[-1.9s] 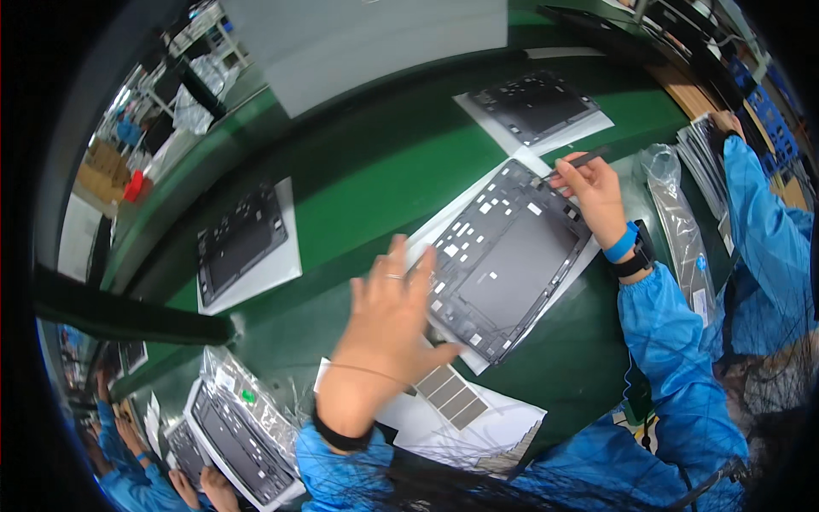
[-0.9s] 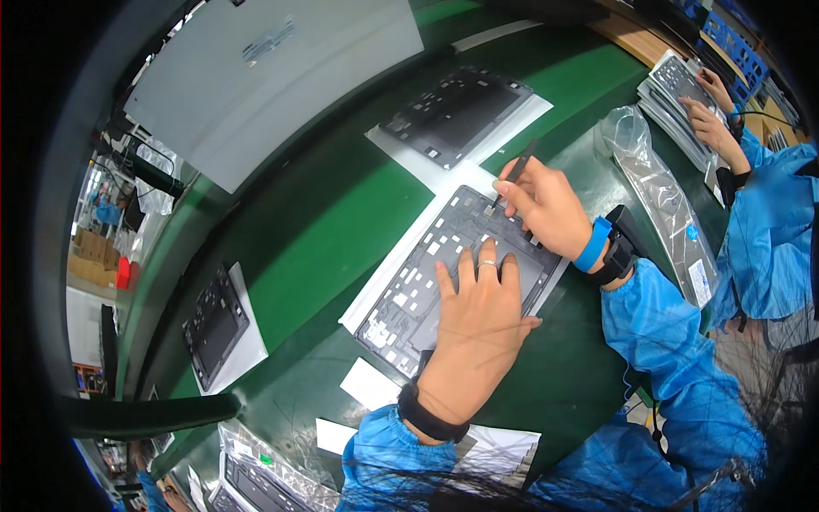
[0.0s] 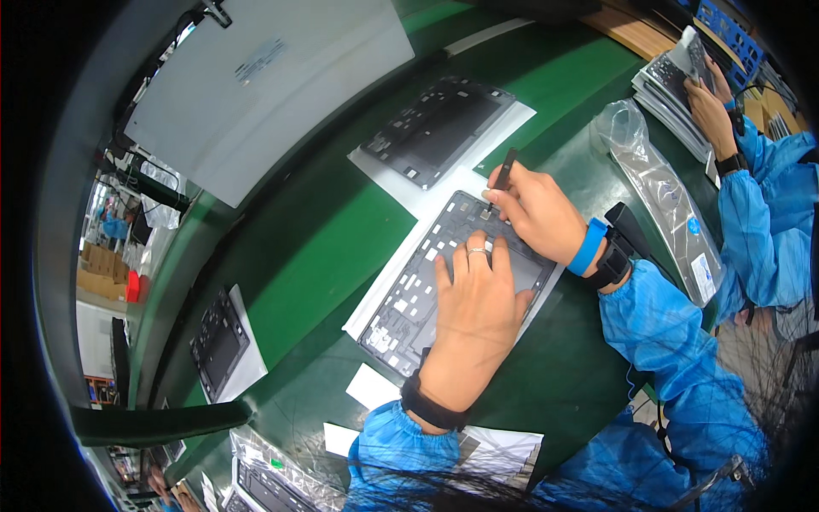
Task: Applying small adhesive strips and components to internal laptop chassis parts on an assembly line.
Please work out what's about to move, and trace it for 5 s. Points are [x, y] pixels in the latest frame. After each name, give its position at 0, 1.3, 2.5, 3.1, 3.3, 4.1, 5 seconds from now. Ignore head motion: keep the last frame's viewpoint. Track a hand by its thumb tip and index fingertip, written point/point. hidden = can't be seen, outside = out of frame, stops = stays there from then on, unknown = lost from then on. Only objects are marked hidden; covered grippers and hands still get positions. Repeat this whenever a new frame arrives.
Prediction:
black tweezers: [504, 175] [512, 169] [525, 168] [585, 142] [573, 149] [440, 376] [490, 246]
dark laptop chassis with white liner: [450, 284] [459, 274] [262, 275] stops
dark laptop chassis with white liner: [438, 128] [438, 128] [400, 159] [416, 211] [455, 280] [473, 292] [473, 292]
left hand: [527, 291]/[497, 236] [389, 309]/[370, 316] [363, 209]/[339, 212] [367, 292]/[361, 275] [413, 365]/[398, 345] [449, 436]/[379, 372] [468, 423]/[395, 351]
right hand: [495, 194]/[496, 185] [508, 194]/[503, 172] [506, 181]/[509, 162] [577, 140]/[566, 119] [566, 167]/[548, 134] [430, 398]/[430, 383] [476, 266]/[471, 257]

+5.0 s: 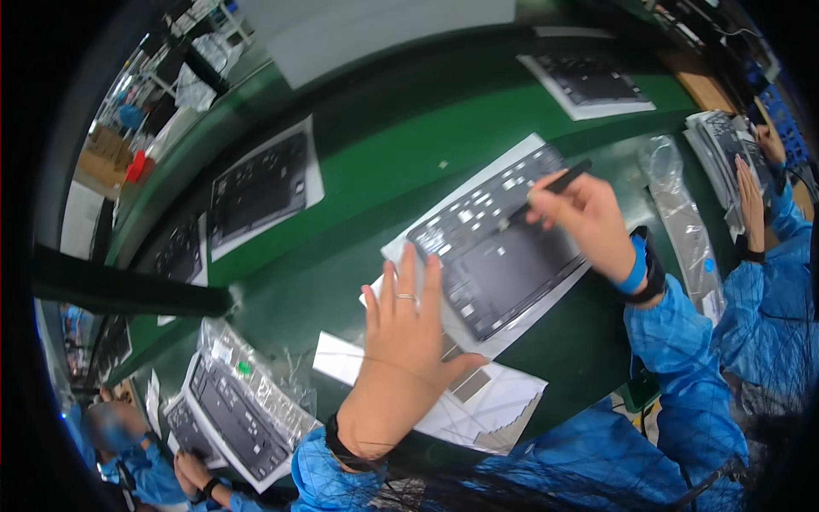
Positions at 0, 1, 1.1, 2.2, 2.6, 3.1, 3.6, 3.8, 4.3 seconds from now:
black tweezers: [550, 189] [590, 157] [591, 156] [626, 142] [565, 223] [519, 405] [520, 399] [548, 294] [503, 181]
left hand: [476, 359]/[432, 260] [563, 306]/[557, 238] [564, 305]/[557, 237] [587, 249]/[572, 194] [499, 332]/[486, 251] [461, 426]/[446, 342] [461, 426]/[446, 340] [479, 416]/[457, 327] [508, 317]/[460, 246]
right hand: [534, 202]/[528, 196] [579, 165]/[578, 162] [579, 164]/[578, 163] [610, 140]/[604, 136] [559, 245]/[555, 237] [508, 425]/[506, 411] [510, 414]/[507, 405] [521, 316]/[517, 309] [477, 187]/[480, 190]

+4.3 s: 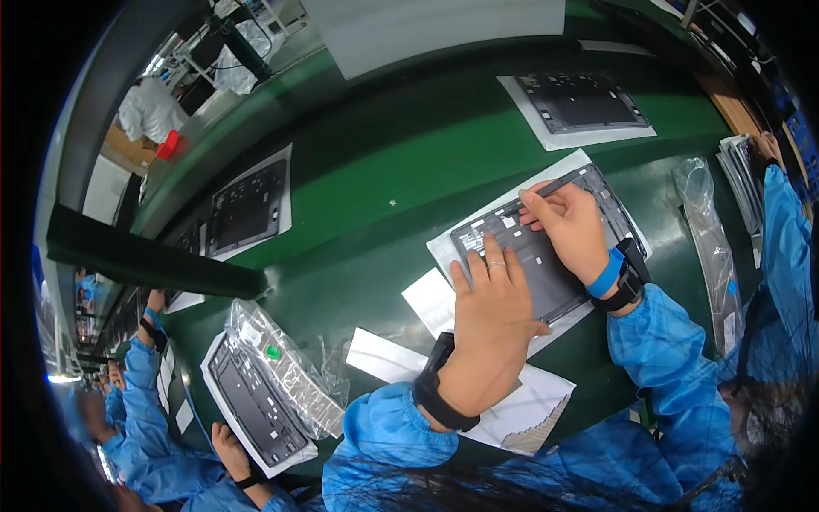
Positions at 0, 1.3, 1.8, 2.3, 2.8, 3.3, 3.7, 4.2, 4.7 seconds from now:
black tweezers: [548, 191] [545, 192] [547, 188] [566, 151] [628, 174] [637, 181] stops
dark laptop chassis with white liner: [544, 246] [544, 246] [544, 246] [544, 246] [538, 248] [512, 219] [328, 181] [323, 170] [323, 170]
dark laptop chassis with white liner: [580, 101] [580, 101] [580, 101] [580, 101] [580, 101] [580, 101] [580, 101] [512, 116] [510, 113]
left hand: [542, 323]/[503, 250] [555, 297]/[516, 241] [557, 283]/[515, 220] [529, 273]/[505, 211] [453, 258]/[417, 251] [419, 191]/[429, 187] [263, 173]/[262, 168] [450, 129]/[425, 141] [462, 130]/[453, 138]
right hand: [524, 194]/[525, 197] [522, 199]/[524, 198] [527, 193]/[529, 194] [544, 153]/[537, 159] [619, 168]/[612, 160] [624, 172]/[617, 163] stops

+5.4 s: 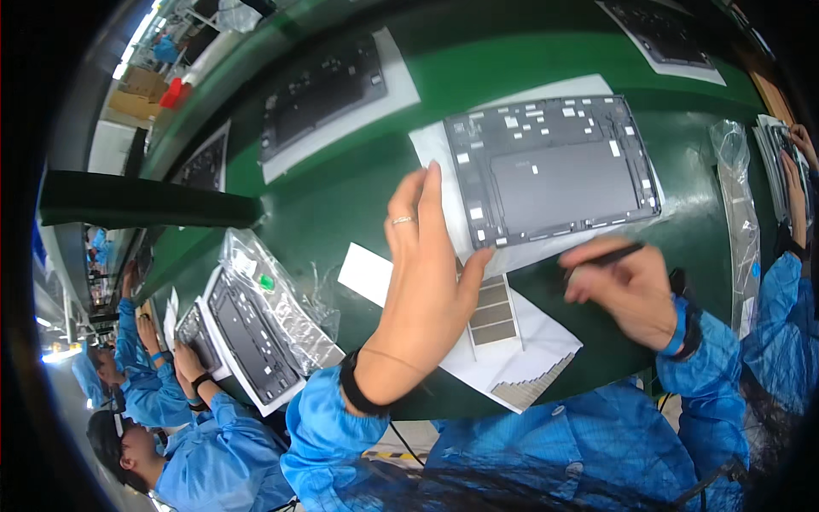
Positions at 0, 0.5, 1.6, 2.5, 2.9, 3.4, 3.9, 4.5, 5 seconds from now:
black tweezers: [604, 259] [580, 370] [614, 115] [555, 119] [551, 126] [619, 182] [593, 273] [496, 272] [468, 265]
dark laptop chassis with white liner: [553, 169] [557, 187] stops
narrow white sheet of grey adhesive strips: [488, 294] [488, 294] [488, 294] [488, 294] [488, 294] [488, 294] [488, 294] [458, 315] [462, 316]
left hand: [486, 253]/[456, 174] [518, 385]/[546, 297] [546, 402]/[567, 311] [557, 247]/[520, 176] [554, 231]/[516, 159] [533, 198]/[508, 146] [498, 323]/[472, 202] [470, 357]/[446, 258] [470, 354]/[441, 252]
right hand: [583, 275]/[572, 261] [564, 384]/[565, 368] [602, 115]/[592, 120] [526, 122]/[528, 128] [526, 125]/[530, 131] [591, 195]/[578, 178] [563, 293]/[553, 269] [485, 290]/[485, 272] [455, 286]/[464, 274]

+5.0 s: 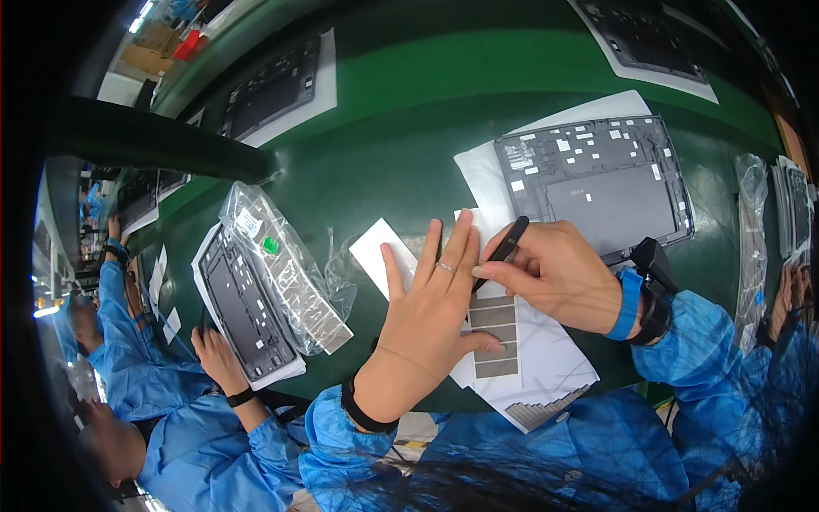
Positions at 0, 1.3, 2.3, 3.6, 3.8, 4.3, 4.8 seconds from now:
black tweezers: [502, 252] [696, 163] [699, 166] [700, 166] [685, 159] [686, 162] [679, 159]
dark laptop chassis with white liner: [595, 186] [595, 186] [595, 186] [595, 186] [598, 186] [601, 158] [327, 73]
narrow white sheet of grey adhesive strips: [490, 305] [497, 284] stops
left hand: [486, 345]/[472, 235] [653, 240]/[648, 167] [649, 239]/[648, 167] [626, 209]/[637, 147] [535, 212]/[464, 157] [505, 97]/[512, 108] [274, 68]/[272, 69]
right hand: [486, 272]/[494, 261] [684, 153]/[682, 157] [687, 155]/[688, 160] [687, 162]/[690, 145] [670, 165]/[676, 144] [676, 157]/[684, 140] [669, 157]/[673, 146]

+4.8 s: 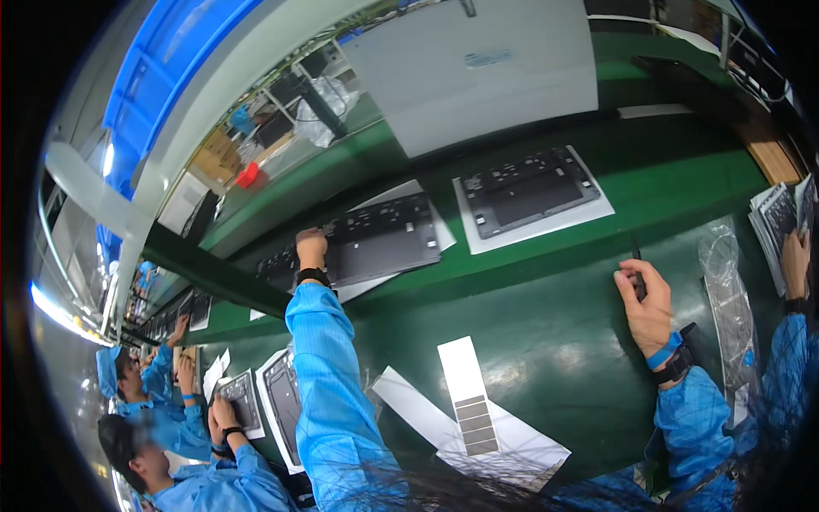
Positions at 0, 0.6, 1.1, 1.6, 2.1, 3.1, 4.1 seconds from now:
black tweezers: [637, 276] [646, 274] [711, 279] [569, 459] [564, 460] [596, 277] [594, 280]
dark laptop chassis with white liner: [529, 191] [528, 187] [583, 271] [583, 333] stops
left hand: [338, 227]/[336, 226] [480, 208]/[457, 202] [528, 298]/[504, 275] [512, 445]/[533, 379] [513, 473]/[545, 408] [579, 382]/[560, 318] [579, 381]/[560, 320]
right hand: [628, 278]/[631, 267] [629, 275]/[631, 265] [700, 282]/[709, 252] [556, 474]/[550, 461] [552, 473]/[551, 464] [576, 279]/[576, 280] [574, 281]/[576, 281]

